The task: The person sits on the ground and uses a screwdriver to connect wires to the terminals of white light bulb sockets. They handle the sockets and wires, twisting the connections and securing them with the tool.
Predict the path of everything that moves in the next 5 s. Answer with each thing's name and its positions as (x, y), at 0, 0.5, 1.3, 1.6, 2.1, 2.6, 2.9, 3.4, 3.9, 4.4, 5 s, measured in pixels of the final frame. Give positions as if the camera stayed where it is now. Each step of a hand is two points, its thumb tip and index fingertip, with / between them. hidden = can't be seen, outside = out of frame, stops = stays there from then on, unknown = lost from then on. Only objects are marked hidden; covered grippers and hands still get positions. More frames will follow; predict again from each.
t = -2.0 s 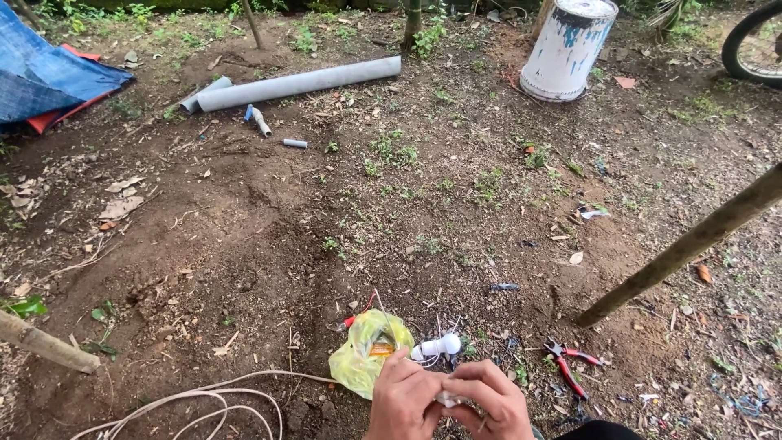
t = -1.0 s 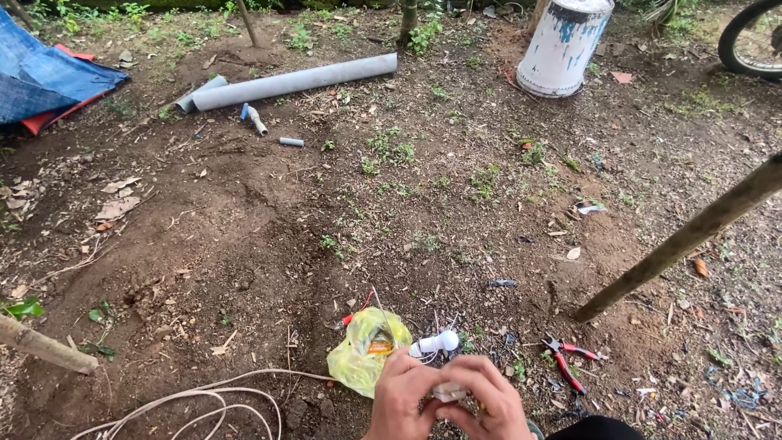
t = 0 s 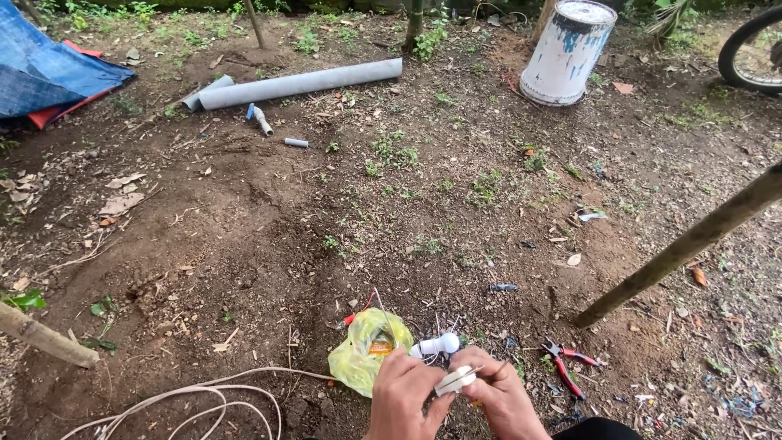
white electrical plug: (456, 380) (450, 393) (449, 395) (446, 386) (451, 386) (451, 395) (451, 397) (450, 391) (454, 394) (453, 400) (457, 408)
left hand: (452, 389)/(446, 381) (449, 391)/(450, 371) (448, 389)/(450, 381) (442, 388)/(445, 373) (446, 391)/(449, 371) (452, 392)/(447, 390) (453, 393)/(447, 390) (449, 388)/(451, 375) (456, 395)/(453, 375) (459, 396)/(456, 380) (469, 408)/(456, 388)
right hand: (457, 386)/(453, 376) (448, 402)/(446, 382) (448, 409)/(446, 382) (449, 402)/(448, 390) (456, 394)/(460, 393) (443, 405)/(446, 389) (444, 407)/(447, 392) (444, 401)/(443, 384) (439, 409)/(459, 360) (452, 406)/(451, 391) (445, 422)/(453, 400)

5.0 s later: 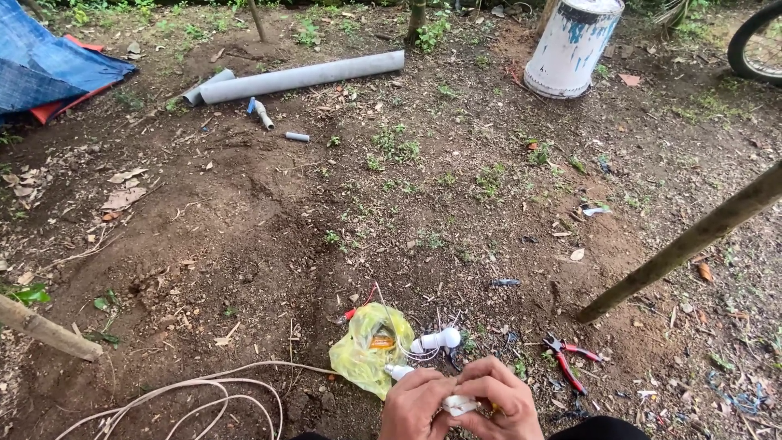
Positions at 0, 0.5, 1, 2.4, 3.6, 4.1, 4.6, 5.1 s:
white electrical plug: (459, 405) (457, 395) (450, 404) (462, 411) (441, 397) (435, 385) (444, 385) (438, 376)
left hand: (472, 405)/(459, 385) (452, 397)/(458, 380) (453, 400)/(462, 388) (461, 404)/(457, 395) (438, 407)/(450, 390) (442, 404)/(436, 376) (441, 410)/(432, 372) (439, 403)/(426, 370)
right hand: (447, 418)/(455, 397) (442, 412)/(458, 380) (446, 409)/(446, 396) (452, 424)/(457, 403) (439, 399)/(437, 388) (439, 396)/(434, 375) (448, 402)/(434, 376) (438, 393)/(436, 368)

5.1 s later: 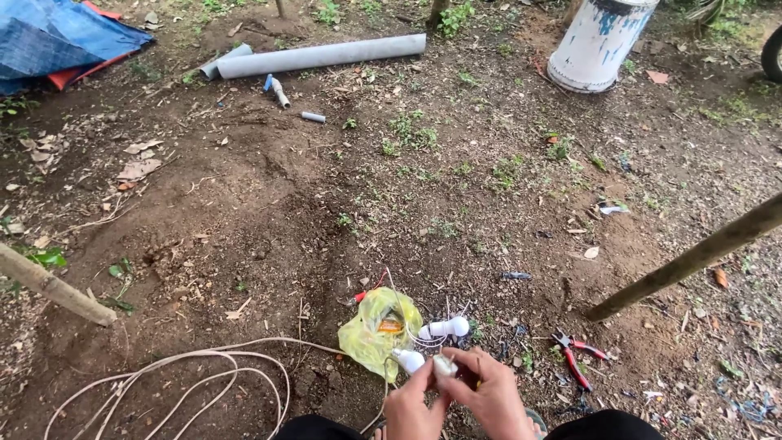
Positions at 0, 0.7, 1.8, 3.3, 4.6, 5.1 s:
white electrical plug: (445, 365) (442, 386) (452, 403) (437, 395) (412, 374) (415, 377)
yellow and red screwdriver: hidden (479, 376) (464, 405) hidden hidden (461, 374)
left hand: (445, 393)/(433, 360) (449, 405)/(450, 383) (453, 422)/(464, 412) (438, 398)/(446, 385) (410, 380)/(426, 370) (419, 385)/(431, 384)
right hand: (445, 382)/(443, 357) (446, 393)/(442, 373) (455, 389)/(453, 389) (438, 386)/(440, 384) (415, 396)/(419, 404) (428, 384)/(425, 378)

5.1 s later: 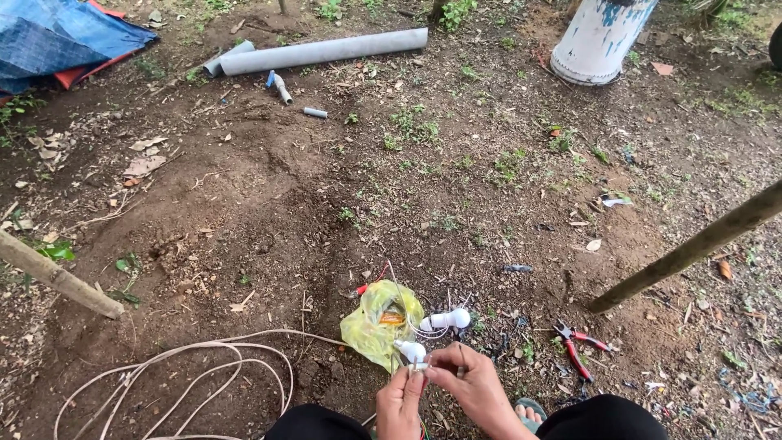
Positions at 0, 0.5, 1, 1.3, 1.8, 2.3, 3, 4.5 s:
white electrical plug: (417, 367) (422, 369) (436, 370) (426, 379) (422, 379) (417, 378) (417, 374) (428, 365)
yellow and red screwdriver: (462, 364) (461, 391) (452, 385) hidden hidden hidden hidden (458, 403)
left hand: (420, 375)/(433, 374) (413, 372)/(431, 374) (400, 365)/(416, 361) (405, 368)/(420, 365) (408, 369)/(421, 372) (404, 367)/(419, 368) (400, 364)/(425, 367) (423, 388)/(420, 349)
right hand: (429, 373)/(427, 368) (438, 363)/(431, 349) (434, 378)/(425, 341) (424, 389)/(420, 378) (415, 391)/(422, 380) (412, 389)/(417, 379) (417, 380)/(416, 370) (419, 377)/(429, 366)

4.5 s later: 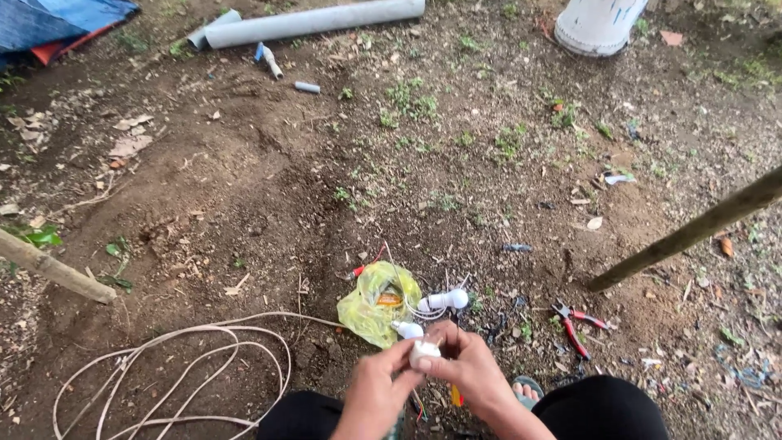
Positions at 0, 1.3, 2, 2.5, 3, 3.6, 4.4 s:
white electrical plug: (425, 353) hidden hidden (393, 300) (427, 281) (446, 293) (452, 290)
yellow and red screwdriver: (456, 391) (448, 350) (444, 330) (441, 313) hidden hidden hidden
right hand: (415, 366)/(426, 355) (414, 329)/(419, 336) (415, 331)/(420, 337) (437, 289)/(435, 289) (444, 291)/(439, 286) (460, 296)/(451, 284) (468, 306)/(460, 300)

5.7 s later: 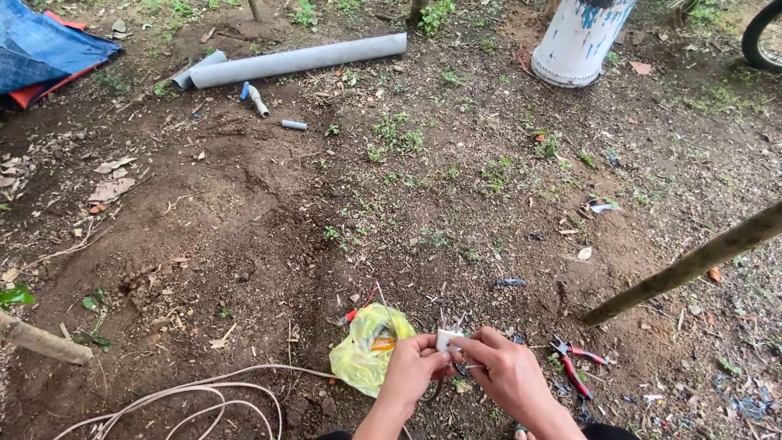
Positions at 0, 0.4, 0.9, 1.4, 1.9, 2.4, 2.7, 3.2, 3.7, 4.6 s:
yellow and red screwdriver: hidden hidden hidden (500, 373) (477, 381) (490, 396) (472, 355) (473, 367) stops
left hand: (445, 357)/(452, 343) (446, 355)/(454, 343) (441, 354)/(449, 341) (444, 354)/(451, 339) (437, 347)/(442, 330) (436, 356)/(442, 336) (439, 362)/(447, 344) (446, 369)/(448, 367) (442, 365)/(444, 359) (446, 362)/(451, 344)
right hand: (472, 357)/(458, 342) (473, 356)/(456, 340) (469, 359)/(457, 350) (501, 321)/(493, 328) (493, 338)/(483, 347) (485, 359)/(462, 365) (474, 355)/(498, 376) (473, 366)/(498, 383) (468, 366)/(496, 385) (473, 362)/(490, 382)

